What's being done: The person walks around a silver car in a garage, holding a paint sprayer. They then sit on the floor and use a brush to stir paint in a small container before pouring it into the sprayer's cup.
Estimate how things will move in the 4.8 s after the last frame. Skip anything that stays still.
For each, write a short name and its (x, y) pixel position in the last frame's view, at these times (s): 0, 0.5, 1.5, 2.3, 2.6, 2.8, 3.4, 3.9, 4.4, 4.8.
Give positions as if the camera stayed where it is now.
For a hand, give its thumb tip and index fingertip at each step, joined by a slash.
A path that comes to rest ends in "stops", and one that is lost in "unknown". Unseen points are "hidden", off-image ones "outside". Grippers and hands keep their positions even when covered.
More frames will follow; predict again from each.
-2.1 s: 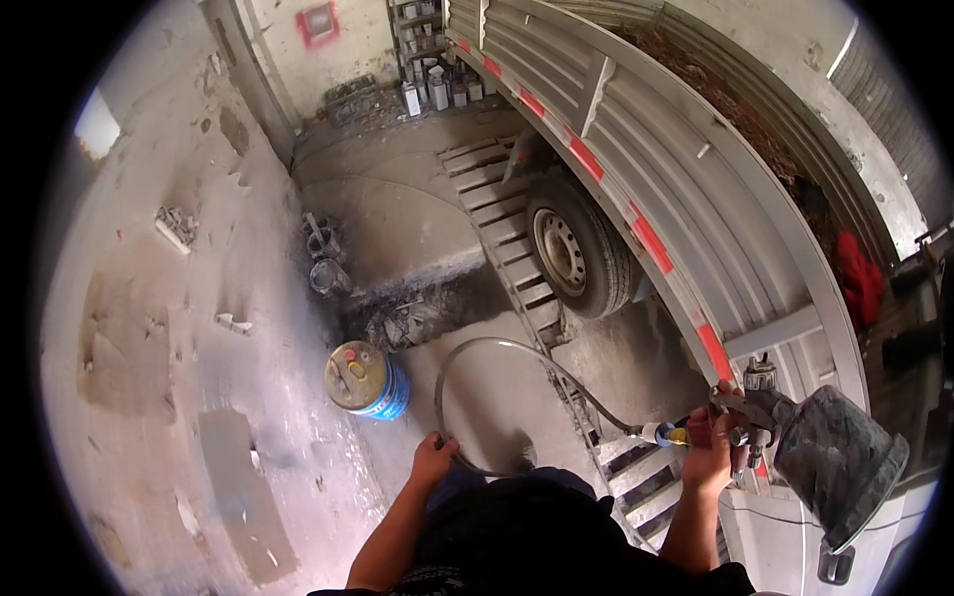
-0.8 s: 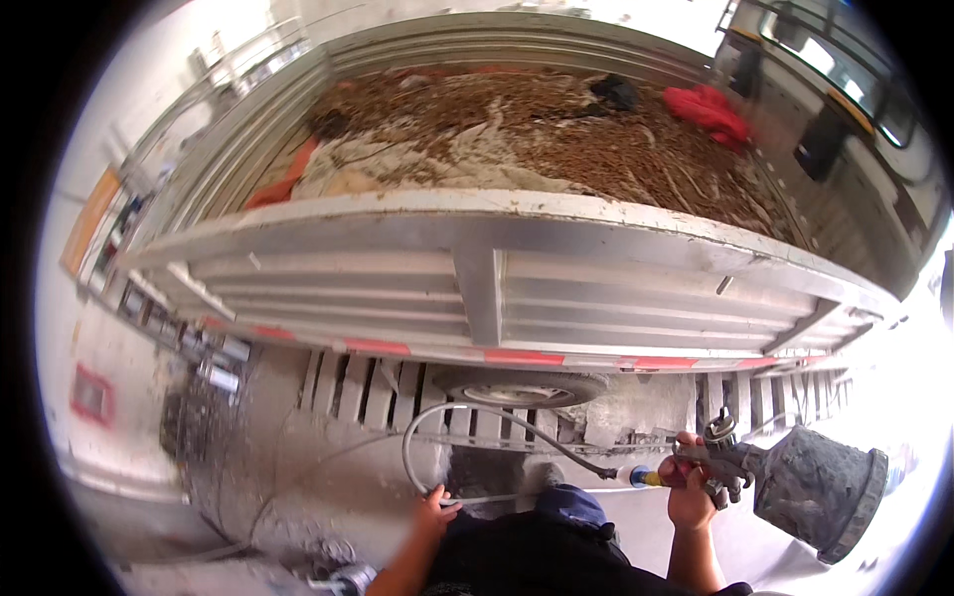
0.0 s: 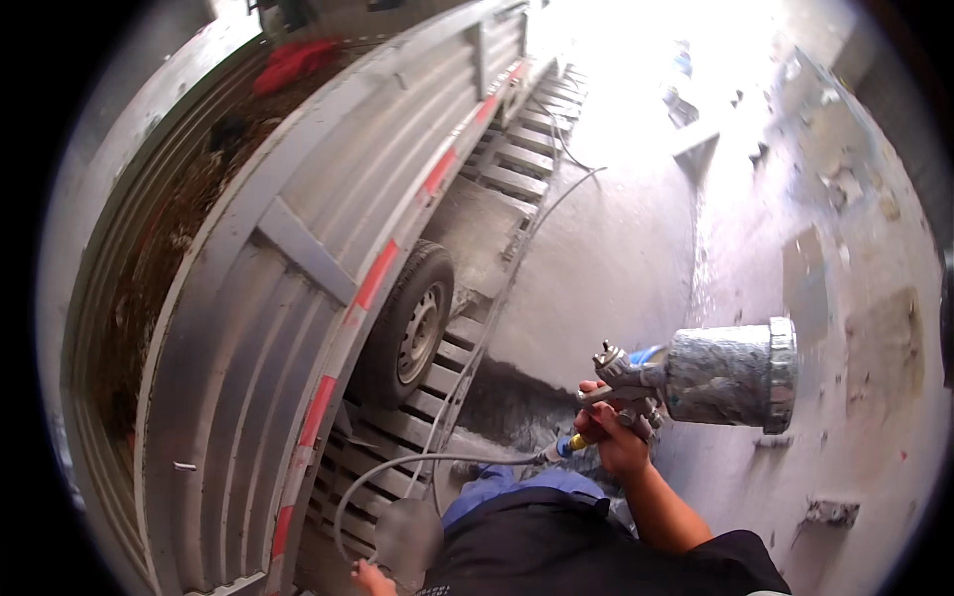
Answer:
paint spray gun with cup: (678, 378) (616, 437) (548, 489) (602, 488) (597, 493) (592, 494) (599, 503) (576, 480) (588, 443) (596, 431)
round spray cup lid: (781, 374) (686, 423) (592, 503) (671, 500) (677, 509) (669, 514) (679, 521) (691, 508) (651, 489) (619, 472)
long grey air hose: (400, 460) (384, 486) (515, 329) stops
left hand: (362, 557)/(358, 560) (469, 502)/(458, 475) (510, 515)/(514, 481) (570, 517)/(575, 486) (559, 529)/(572, 501) (559, 515)/(571, 487) (561, 522)/(579, 495) (569, 503)/(562, 503) (592, 485)/(586, 490) (595, 477)/(592, 482)
right hand: (604, 411)/(593, 387) (572, 477)/(568, 458) (637, 545)/(655, 517) (681, 517)/(710, 491) (650, 524)/(681, 492) (646, 532)/(673, 492) (649, 543)/(683, 505) (713, 507)/(699, 488) (672, 486)/(653, 475) (640, 470)/(620, 458)

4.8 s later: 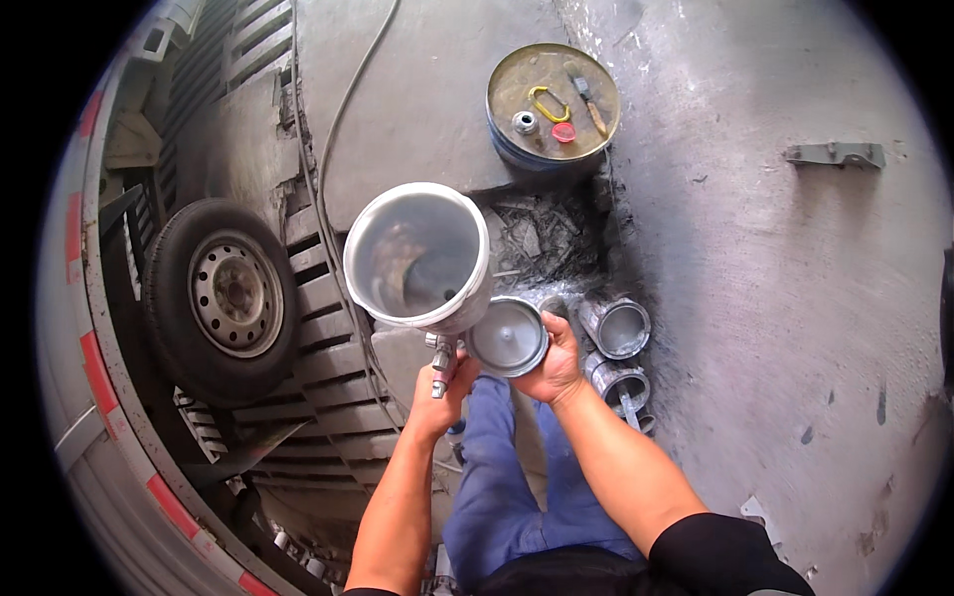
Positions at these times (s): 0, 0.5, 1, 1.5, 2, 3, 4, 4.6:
paint spray gun with cup: (428, 283) (369, 334) (426, 306) (439, 287) (448, 284) (466, 275) (489, 274) (495, 282)
round spray cup lid: (507, 337) (447, 331) (446, 327) (444, 324) hidden hidden (469, 321) (472, 342)
small wooden-handled paintbrush: (589, 103) (589, 103) (592, 88) (464, 196) (463, 214) (503, 222) (518, 212) (530, 213)
left hand: (473, 364)/(476, 372) (427, 352)/(425, 356) (428, 340)/(429, 333) (423, 333)/(421, 333) (414, 329)/(412, 326) (428, 326)/(425, 319) (442, 326)/(440, 325) (459, 338)/(447, 344)
right hand: (548, 312)/(497, 306) (584, 195)/(584, 192) (608, 115)/(627, 115) (565, 229)/(546, 211) (540, 248)/(517, 242) (548, 248)/(542, 237) (568, 224)/(565, 219) (579, 219)/(574, 216)

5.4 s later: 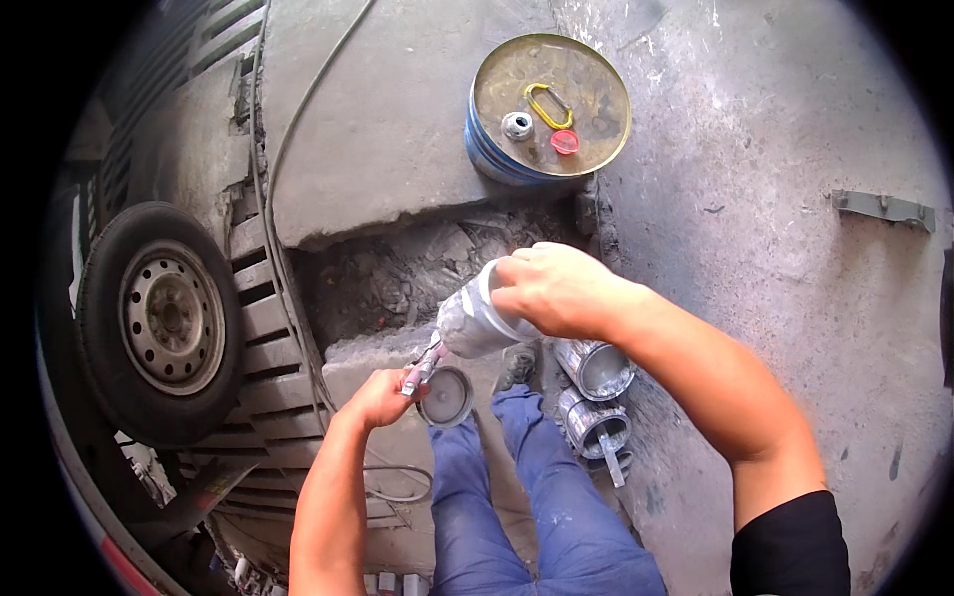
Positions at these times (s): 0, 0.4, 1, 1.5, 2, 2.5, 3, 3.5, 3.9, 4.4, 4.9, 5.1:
paint spray gun with cup: (465, 323) (460, 331) (453, 330) (449, 322) (439, 330) (426, 311) (427, 323) (416, 324) (414, 323) (405, 311) (416, 304) (422, 304)
round spray cup lid: (444, 396) (428, 401) (423, 386) (421, 362) (413, 360) (405, 359) hidden hidden hidden (391, 362) (432, 385) (441, 386)
small wooden-handled paintbrush: (541, 267) (526, 271) (532, 294) (519, 334) (524, 311) (530, 282) (540, 342) (491, 298) (515, 294) (513, 328) (518, 288) (505, 295)
left hand: (426, 391)/(411, 396) (412, 395)/(398, 399) (403, 382)/(392, 385) (394, 374)/(393, 366) (386, 379)/(384, 369) (377, 372)/(377, 361) (374, 378)/(373, 366) (374, 377)/(371, 372) (372, 375)/(369, 372) (368, 371)/(365, 368) (410, 383)/(402, 397) (419, 384)/(411, 400)
right hand: (522, 303)/(515, 304) (587, 289)/(563, 279) (578, 306)/(563, 293) (537, 332)/(540, 322) (527, 309)/(523, 321) (569, 297)/(564, 284) (567, 342)/(565, 329) (513, 325)/(518, 318) (563, 317)/(556, 303) (551, 330)/(549, 318) (530, 307)/(542, 292) (517, 310)/(526, 302)

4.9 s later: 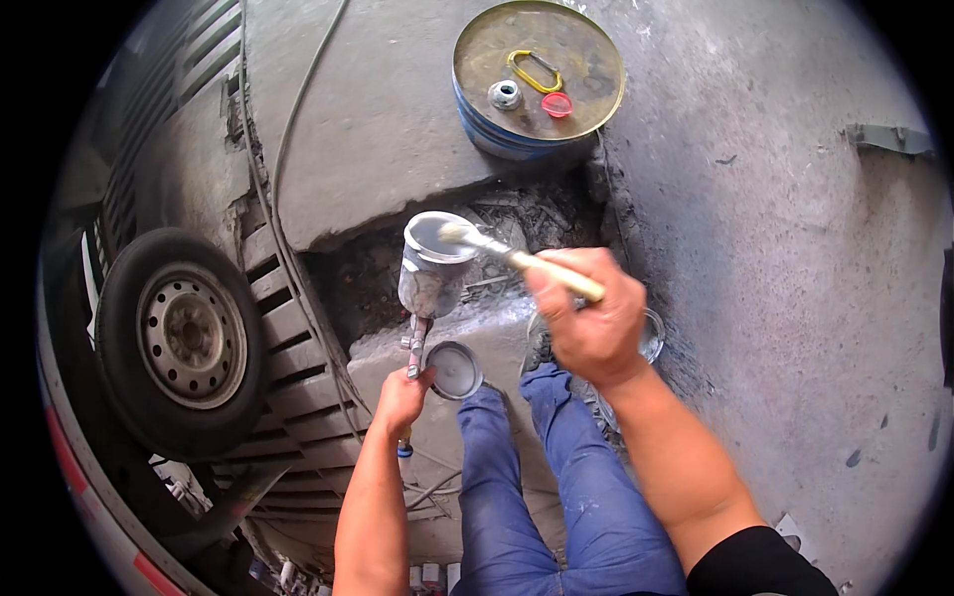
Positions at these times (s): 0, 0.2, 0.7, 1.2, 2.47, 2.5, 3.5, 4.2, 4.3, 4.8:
paint spray gun with cup: (429, 291) (435, 290) (428, 302) (430, 310) (503, 326) (508, 324) (501, 342) (475, 341) (471, 338) (462, 306)
round spray cup lid: (453, 371) (463, 372) (467, 392) (467, 409) (470, 398) (470, 398) hidden hidden hidden (460, 366)
small wooden-handled paintbrush: (516, 258) (506, 268) (523, 249) (548, 218) (523, 287) (505, 252) (541, 269) (590, 238) (606, 233) (565, 224)
left hand: (431, 371)/(424, 386) (439, 371)/(433, 389) (439, 387)/(429, 395) (437, 396)/(426, 406) (451, 401)/(444, 403) (451, 401)/(444, 403) (437, 394)/(432, 386) (421, 380)/(418, 375) (420, 379)/(418, 373) (441, 373)/(430, 378)
right hand: (530, 277)/(543, 260) (520, 283)/(530, 273) (556, 245)/(553, 248) (578, 212)/(576, 218) (506, 283)/(519, 258) (500, 272)/(516, 248) (527, 233)/(556, 236) (599, 190)/(602, 207) (626, 182)/(622, 202) (621, 194)/(607, 212)

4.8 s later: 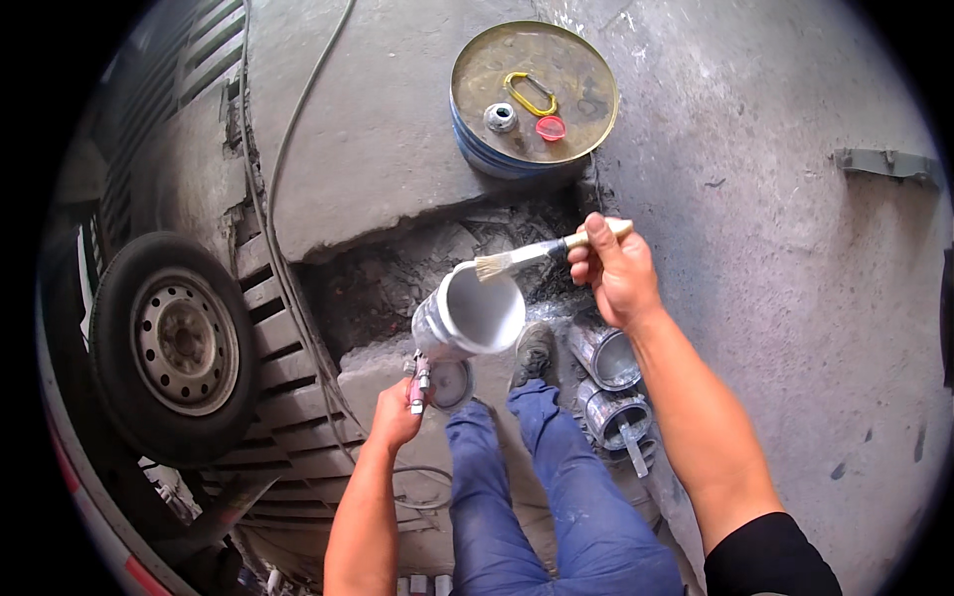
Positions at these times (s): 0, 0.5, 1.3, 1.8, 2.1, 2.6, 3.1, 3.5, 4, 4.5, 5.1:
paint spray gun with cup: (450, 325) (450, 312) (443, 309) (431, 336) (443, 352) (397, 315) (411, 279) (449, 272) (422, 318) (424, 388) (427, 378)
round spray cup lid: (447, 383) (448, 379) (461, 394) (465, 426) (468, 427) (481, 394) (534, 393) (541, 404) (548, 387) (534, 342) (516, 339)
small wooden-handled paintbrush: (552, 249) (500, 297) (537, 282) (560, 269) (580, 250) (533, 356) (581, 380) (584, 395) (591, 378) (584, 332) (569, 325)
left hand: (429, 389)/(418, 394) (426, 396)/(426, 393) (437, 397)/(430, 409) (438, 418)/(425, 431) (438, 424)/(426, 435) (445, 394)/(437, 407) (442, 357)/(430, 340) (457, 343)/(452, 340) (437, 376)/(429, 372) (413, 443)/(404, 406) (408, 453)/(382, 417)
right hand: (607, 221)/(593, 238) (500, 311)/(519, 295) (557, 282)/(560, 277) (610, 238)/(598, 241) (617, 249)/(607, 248) (524, 393)/(520, 377) (558, 404)/(563, 394) (562, 413)/(566, 406) (567, 398)/(571, 389) (556, 355)/(562, 344) (537, 355)/(545, 340)

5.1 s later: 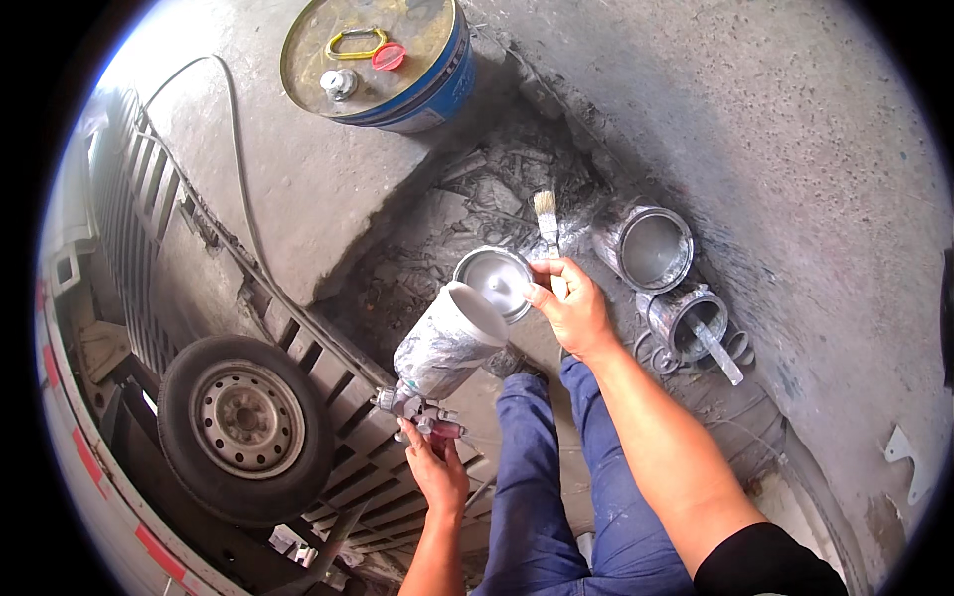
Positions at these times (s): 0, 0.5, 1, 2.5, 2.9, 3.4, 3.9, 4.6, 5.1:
paint spray gun with cup: (435, 361) (432, 365) (390, 354) (375, 287) (378, 270) (381, 265) (379, 266) (379, 265) (389, 263)
round spray cup lid: (493, 283) (491, 286) (489, 289) (478, 304) (485, 304) (492, 311) (491, 310) (491, 313) (498, 316)
small wooden-handled paintbrush: (550, 238) (546, 245) (545, 249) (517, 347) (513, 356) (522, 304) (520, 358) (539, 317) (526, 327)
left hand: (446, 444)/(398, 419) (448, 453)/(400, 429) (445, 422)/(406, 395) (447, 332)/(440, 321) (452, 325)/(444, 316) (454, 327)/(450, 318) (453, 325)/(448, 315) (453, 324)/(449, 313) (459, 323)/(455, 313)
right hand: (525, 291)/(531, 269) (522, 292)/(528, 272) (521, 293)/(525, 274) (517, 348)/(515, 332) (519, 354)/(526, 341) (519, 321)/(528, 317) (513, 345)/(524, 340) (538, 319)/(549, 321) (533, 323)/(537, 322)

